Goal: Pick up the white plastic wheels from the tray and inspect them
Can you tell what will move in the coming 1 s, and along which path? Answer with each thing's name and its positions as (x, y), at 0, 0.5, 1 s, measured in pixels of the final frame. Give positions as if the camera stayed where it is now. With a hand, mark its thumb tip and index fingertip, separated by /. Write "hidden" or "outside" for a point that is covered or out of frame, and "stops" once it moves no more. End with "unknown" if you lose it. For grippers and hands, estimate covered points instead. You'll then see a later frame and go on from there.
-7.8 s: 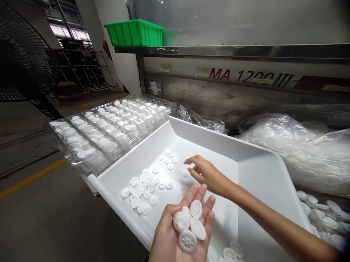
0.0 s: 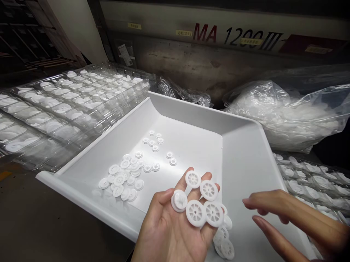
bunch of white plastic wheels: (198, 202) (194, 202) (191, 206)

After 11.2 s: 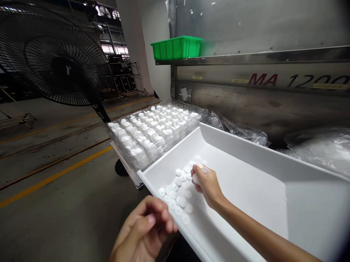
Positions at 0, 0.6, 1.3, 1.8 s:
bunch of white plastic wheels: (196, 178) (247, 239) (253, 244) (256, 245)
right hand: (191, 163)/(191, 174) (237, 237)/(234, 227) (272, 228)/(258, 222) (271, 216)/(268, 210)

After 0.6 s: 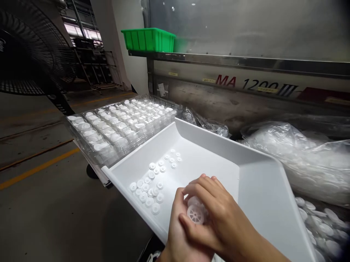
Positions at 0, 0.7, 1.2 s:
bunch of white plastic wheels: (196, 211) (201, 214) (203, 215)
left hand: (190, 184)/(206, 175) (198, 188)/(201, 183) (198, 187)/(208, 180)
right hand: (187, 210)/(186, 203) (216, 198)/(205, 195) (216, 189)/(214, 185)

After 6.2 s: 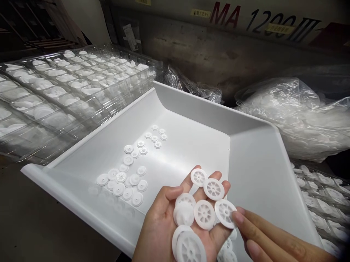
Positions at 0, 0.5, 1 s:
bunch of white plastic wheels: (201, 213) (202, 214) (206, 224)
left hand: (184, 184)/(193, 173) (186, 185)/(197, 172) (195, 184)/(205, 175)

